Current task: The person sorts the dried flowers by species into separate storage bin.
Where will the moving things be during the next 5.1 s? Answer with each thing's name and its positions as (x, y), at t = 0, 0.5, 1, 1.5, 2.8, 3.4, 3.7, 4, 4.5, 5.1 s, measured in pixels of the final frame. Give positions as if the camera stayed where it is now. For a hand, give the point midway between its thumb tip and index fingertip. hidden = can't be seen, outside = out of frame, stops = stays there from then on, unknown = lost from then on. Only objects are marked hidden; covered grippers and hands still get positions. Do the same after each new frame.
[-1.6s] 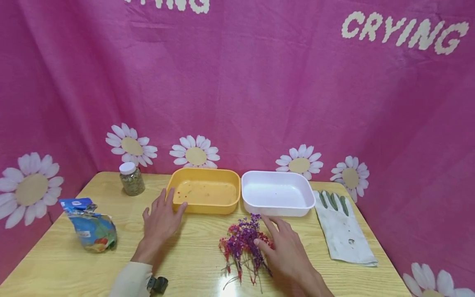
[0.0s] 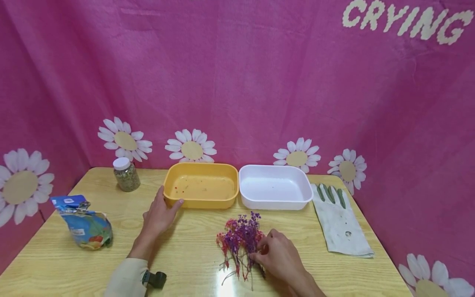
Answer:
purple dried flower sprig: (252, 234) (247, 232) (256, 223) (258, 215) (239, 174) (229, 168) (220, 179) (209, 185) stops
right hand: (256, 250) (256, 245) (258, 241) (260, 232) (240, 185) (232, 178) (228, 177) (230, 176) (233, 179) (238, 194)

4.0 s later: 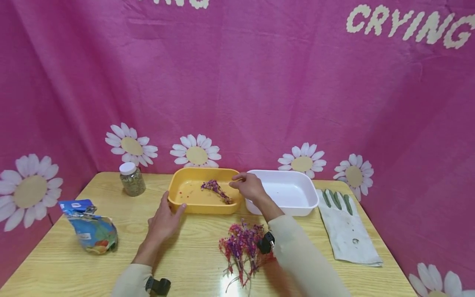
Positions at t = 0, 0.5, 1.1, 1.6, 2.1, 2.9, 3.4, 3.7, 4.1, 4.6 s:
purple dried flower sprig: (246, 242) (246, 242) (246, 242) (246, 242) (246, 242) (246, 242) (247, 240) (254, 233) (258, 221) (251, 200)
right hand: (234, 180) (238, 184) (243, 198) (251, 213) (254, 227) (252, 245) (254, 247) (262, 236) (263, 227) (253, 207)

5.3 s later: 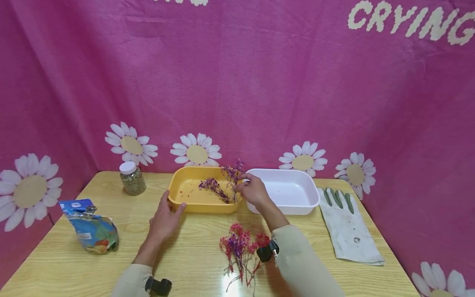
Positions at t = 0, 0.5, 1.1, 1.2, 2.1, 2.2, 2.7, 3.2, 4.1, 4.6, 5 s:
purple dried flower sprig: (235, 178) (230, 183) (221, 187) stops
purple dried flower sprig: (237, 247) (237, 247) (237, 247) (237, 247) (237, 247) (237, 247) (237, 247) (236, 246) (240, 232) (243, 217) (241, 198)
right hand: (238, 182) (237, 180) (244, 191) (244, 194) (249, 227) (247, 228) (244, 243) (239, 249) (246, 231) (249, 220) (245, 204)

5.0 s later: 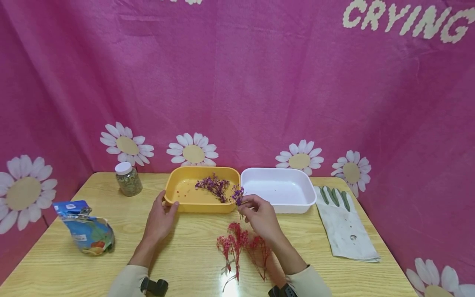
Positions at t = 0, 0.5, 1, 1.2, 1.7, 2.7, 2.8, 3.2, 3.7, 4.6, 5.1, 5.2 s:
purple dried flower sprig: (238, 197) (230, 185) (225, 181) (219, 187) (216, 192) stops
left hand: (175, 193) (176, 194) (175, 193) (175, 193) (175, 193) (176, 193) (175, 192) (176, 191) (192, 194) (228, 224) (229, 234) (229, 238)
right hand: (242, 203) (235, 190) (231, 184) (232, 183) (242, 185) (281, 197) (284, 196) (295, 195) (306, 194) (310, 195) stops

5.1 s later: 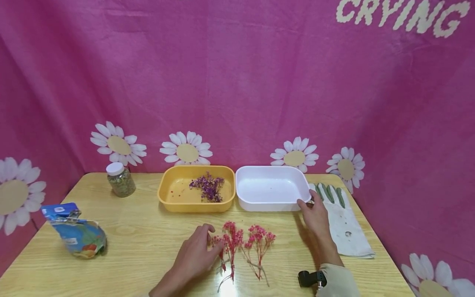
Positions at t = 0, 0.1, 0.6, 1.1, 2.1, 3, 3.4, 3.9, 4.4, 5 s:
small pink dried flower sprig: (220, 247) (220, 247) (220, 247) (218, 246) (219, 236) (224, 224) (233, 207) (244, 192) (249, 183) (248, 190)
left hand: (224, 234) (224, 237) (227, 245) (222, 239) (220, 230) (227, 220) (237, 206) (247, 189) (252, 180) (252, 186)

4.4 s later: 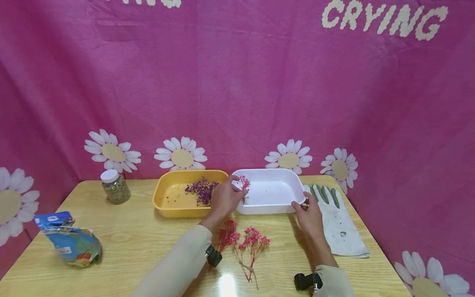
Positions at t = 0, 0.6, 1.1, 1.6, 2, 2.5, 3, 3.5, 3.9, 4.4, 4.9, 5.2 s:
pink dried flower sprig: (226, 237) (226, 237) (226, 237) (226, 237) (226, 237) (225, 235) (225, 237) (224, 230) (219, 225) stops
branched pink dried flower sprig: (252, 247) (252, 247) (252, 247) (252, 247) (252, 247) (252, 247) (252, 247) (252, 247) (242, 243) (234, 242) (240, 241) (240, 241)
left hand: (246, 183) (246, 189) (242, 203) (235, 215) (229, 224) (226, 237) (220, 242) (221, 242) (223, 237) stops

